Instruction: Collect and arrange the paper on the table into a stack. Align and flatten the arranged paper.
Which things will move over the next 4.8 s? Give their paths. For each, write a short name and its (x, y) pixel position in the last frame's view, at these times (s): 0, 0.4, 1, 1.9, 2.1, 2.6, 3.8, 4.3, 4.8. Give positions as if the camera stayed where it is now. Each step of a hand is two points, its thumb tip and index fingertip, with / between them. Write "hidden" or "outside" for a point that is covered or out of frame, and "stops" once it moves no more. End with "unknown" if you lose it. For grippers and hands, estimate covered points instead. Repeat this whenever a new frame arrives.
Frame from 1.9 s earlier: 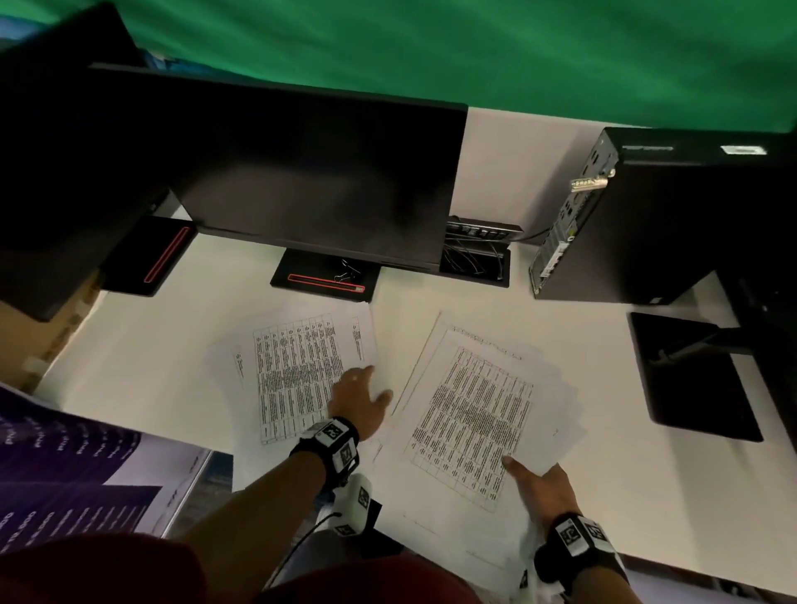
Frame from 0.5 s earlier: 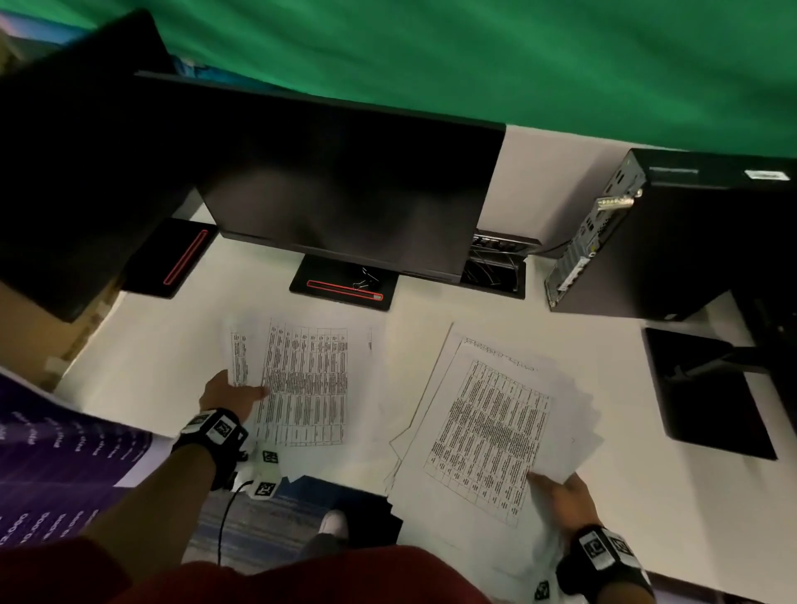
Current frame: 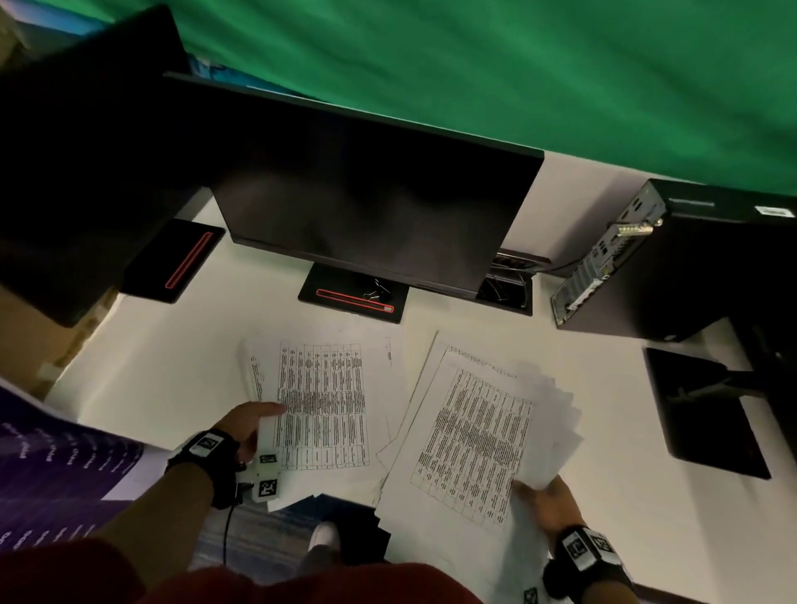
stack of printed paper sheets: (323, 408) (318, 389) (391, 384) (453, 415) (461, 376) (467, 304) (435, 354) (436, 360) (437, 353)
stack of printed paper sheets: (473, 451) (455, 447) (463, 515) hidden hidden hidden hidden hidden hidden
left hand: (287, 411)/(291, 416) (280, 383)/(273, 366) (343, 379)/(338, 347) (404, 384)/(389, 358) (414, 346)/(402, 313) (407, 302)/(399, 281) (368, 346)/(365, 310) (382, 329)/(380, 301) (395, 299)/(391, 283)
right hand: (514, 485)/(521, 472) (494, 482)/(500, 473) (490, 430)/(488, 445) (488, 445)/(493, 413) (487, 400)/(489, 366) (523, 350)/(536, 322) (491, 398)/(523, 358) (491, 373)/(524, 343) (504, 344)/(532, 319)

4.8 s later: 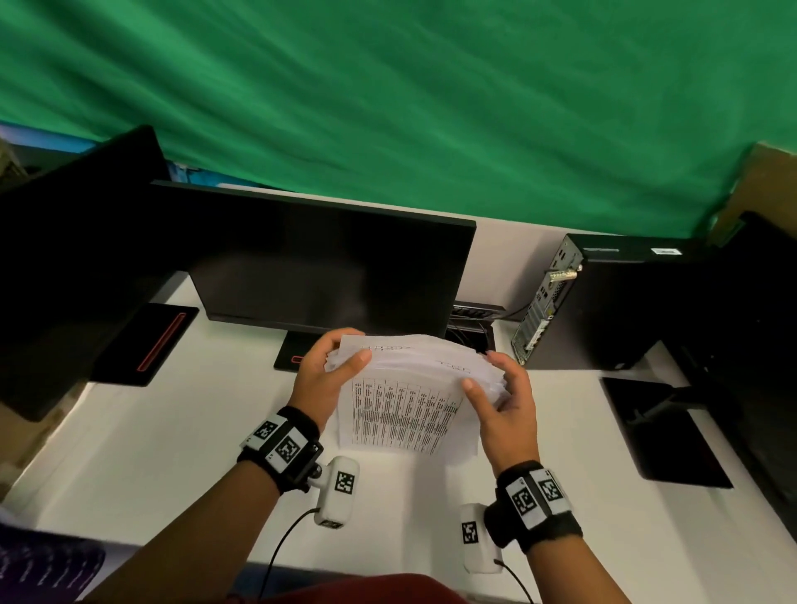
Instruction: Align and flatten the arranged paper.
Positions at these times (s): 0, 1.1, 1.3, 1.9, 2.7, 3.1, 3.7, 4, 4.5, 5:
stack of printed paper sheets: (408, 399) (409, 408) (407, 415) (405, 411) (407, 412) (406, 431) (407, 437) (402, 426) stops
left hand: (366, 354)/(361, 341) (323, 306)/(328, 352) (327, 305)/(342, 335) (368, 369)/(371, 341) (327, 408)/(329, 385) (324, 426)/(328, 401) (330, 428)/(340, 398) (337, 410)/(335, 389) (336, 373)/(338, 377) (333, 373)/(343, 372)
right hand: (466, 384)/(486, 358) (432, 447)/(470, 362) (466, 407)/(483, 371) (441, 375)/(485, 320) (463, 434)/(462, 418) (467, 443)/(474, 420) (461, 443)/(470, 420) (462, 432)/(473, 416) (481, 400)/(477, 403) (480, 404)/(478, 404)

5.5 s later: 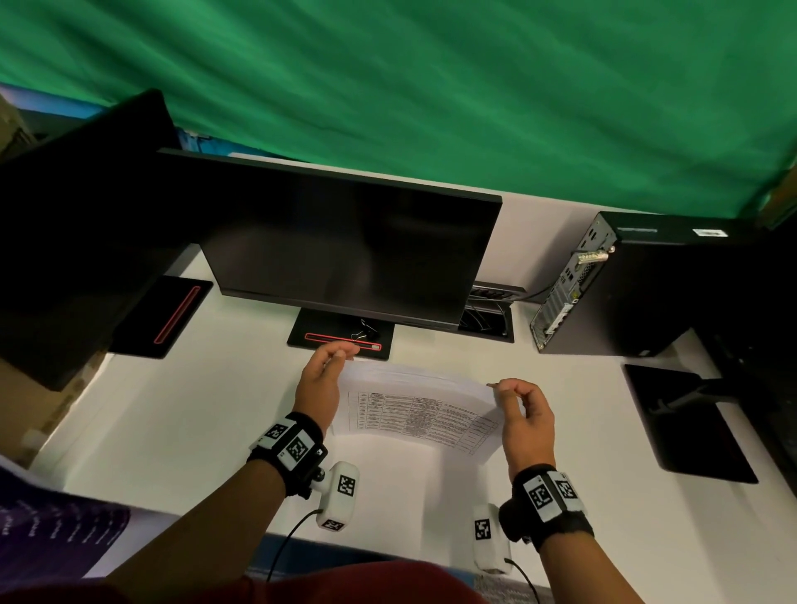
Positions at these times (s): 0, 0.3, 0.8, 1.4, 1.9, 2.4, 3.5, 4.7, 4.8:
stack of printed paper sheets: (418, 410) (419, 409) (418, 407) (418, 399) (429, 393) (431, 366) (422, 396) (424, 401) (423, 403)
left hand: (340, 352)/(356, 349) (341, 356)/(354, 347) (337, 397)/(349, 375) (359, 369)/(338, 329) (387, 320)/(395, 308) (382, 329)/(376, 319) (374, 335)/(379, 332) (373, 398)/(377, 381) (373, 397)/(379, 382)
right hand: (500, 388)/(497, 391) (505, 390)/(501, 391) (495, 425)/(495, 400) (484, 392)/(492, 378) (471, 334)/(540, 285) (477, 353)/(492, 338) (492, 357)/(486, 361) (462, 412)/(483, 385) (464, 402)/(502, 360)

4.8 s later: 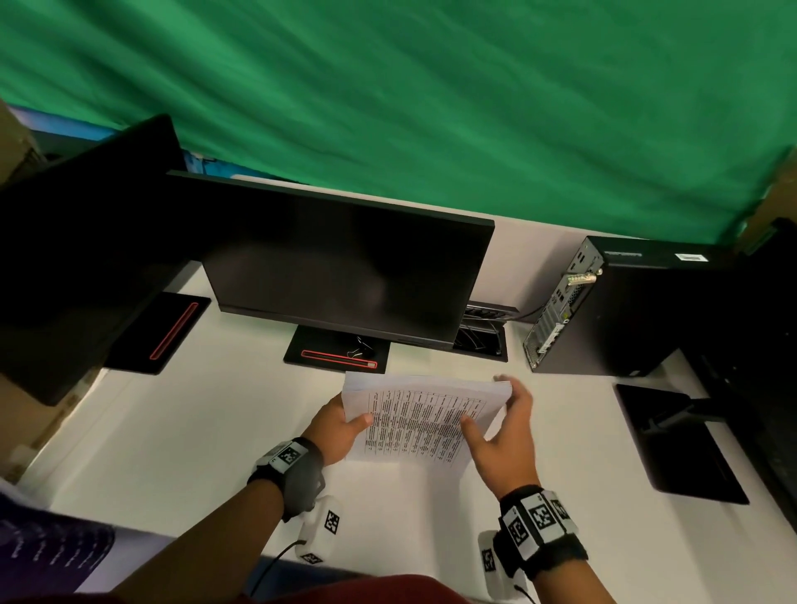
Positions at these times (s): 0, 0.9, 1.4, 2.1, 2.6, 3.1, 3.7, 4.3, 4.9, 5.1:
stack of printed paper sheets: (418, 420) (411, 429) (406, 432) (405, 431) (405, 430) (411, 425) (412, 427) (414, 428) (401, 431) (403, 425)
left hand: (369, 414)/(375, 398) (332, 391)/(335, 372) (339, 388)/(341, 391) (334, 377)/(346, 385) (352, 404)/(341, 384) (341, 403)/(341, 392) (344, 405)/(341, 392) (335, 403)/(345, 400) (332, 422)/(333, 413) (331, 403)/(325, 389)
right hand: (459, 418)/(496, 377) (470, 417)/(467, 398) (466, 425)/(476, 418) (486, 412)/(479, 418) (484, 411)/(486, 409) (358, 432)/(371, 370) (353, 436)/(356, 374) (328, 417)/(328, 352) (390, 395)/(390, 390) (429, 378)/(424, 370)

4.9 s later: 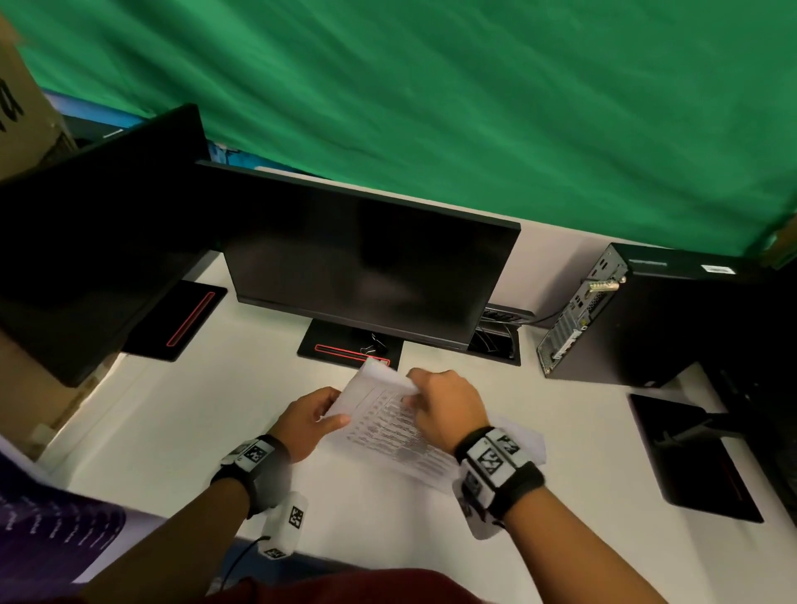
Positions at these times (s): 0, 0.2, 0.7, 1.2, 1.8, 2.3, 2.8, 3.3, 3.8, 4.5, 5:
stack of printed paper sheets: (417, 431) (420, 425) (430, 405) (434, 389) (424, 415) (430, 399) (431, 413) (432, 412) (433, 411) stops
left hand: (347, 418)/(349, 409) (349, 399)/(342, 384) (390, 338)/(381, 326) (395, 342)/(379, 326) (388, 379)/(379, 360) (386, 379)/(379, 359) (396, 368)/(385, 354) (381, 337)/(396, 347) (381, 342)/(395, 348) (385, 377)/(385, 354) (386, 364)/(382, 346)
right hand: (409, 394)/(409, 390) (449, 379)/(444, 371) (487, 384)/(491, 361) (477, 384)/(484, 364) (461, 416)/(474, 392) (476, 414)/(485, 395) (482, 391)/(495, 380) (507, 377)/(493, 381) (507, 378)/(495, 379) (506, 362)/(493, 377) (489, 398)/(500, 383)

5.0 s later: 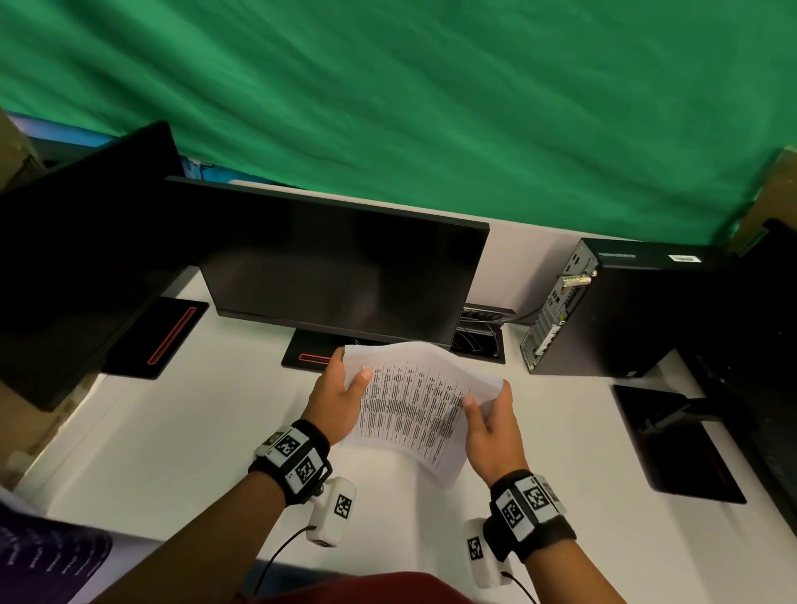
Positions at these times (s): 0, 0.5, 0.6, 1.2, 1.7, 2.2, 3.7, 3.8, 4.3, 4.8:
stack of printed paper sheets: (415, 406) (414, 419) (415, 421) (413, 422) (409, 416) (409, 416) (363, 420) stops
left hand: (364, 368)/(360, 351) (365, 397)/(361, 375) (365, 396)/(358, 373) (364, 404)/(365, 387) (365, 403)/(368, 383) (366, 403)/(365, 377) (297, 370)/(306, 379) (297, 371)/(307, 378) (308, 396)/(302, 379) (302, 402)/(300, 393)
right hand: (467, 396)/(478, 381) (468, 422)/(475, 402) (469, 424)/(475, 406) (444, 419)/(484, 358) (405, 411)/(426, 346) (373, 406)/(365, 337) (445, 398)/(435, 409) (448, 403)/(436, 406) (443, 399)/(445, 396) (343, 409)/(337, 387)

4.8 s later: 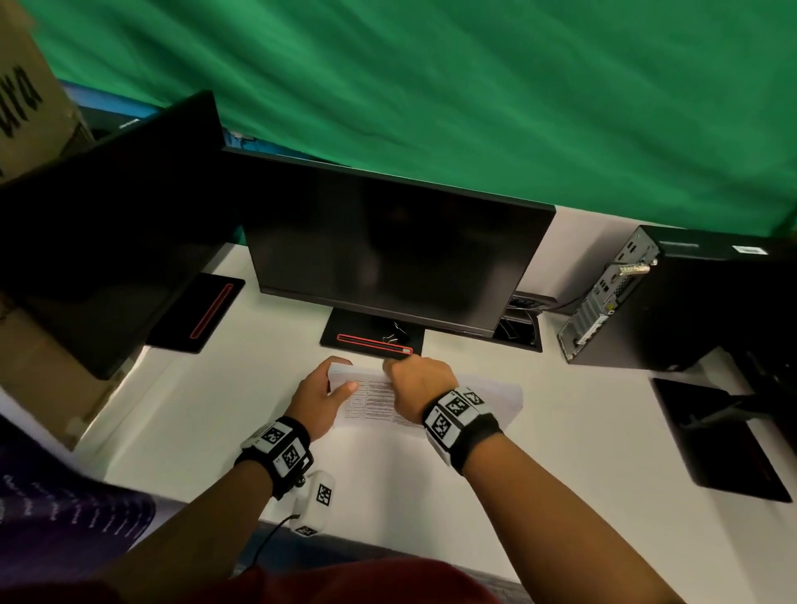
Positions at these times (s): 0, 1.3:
stack of printed paper sheets: (417, 400) (436, 397)
left hand: (354, 382)/(352, 372) (381, 338)/(383, 345)
right hand: (397, 390)/(389, 368) (502, 358)/(496, 372)

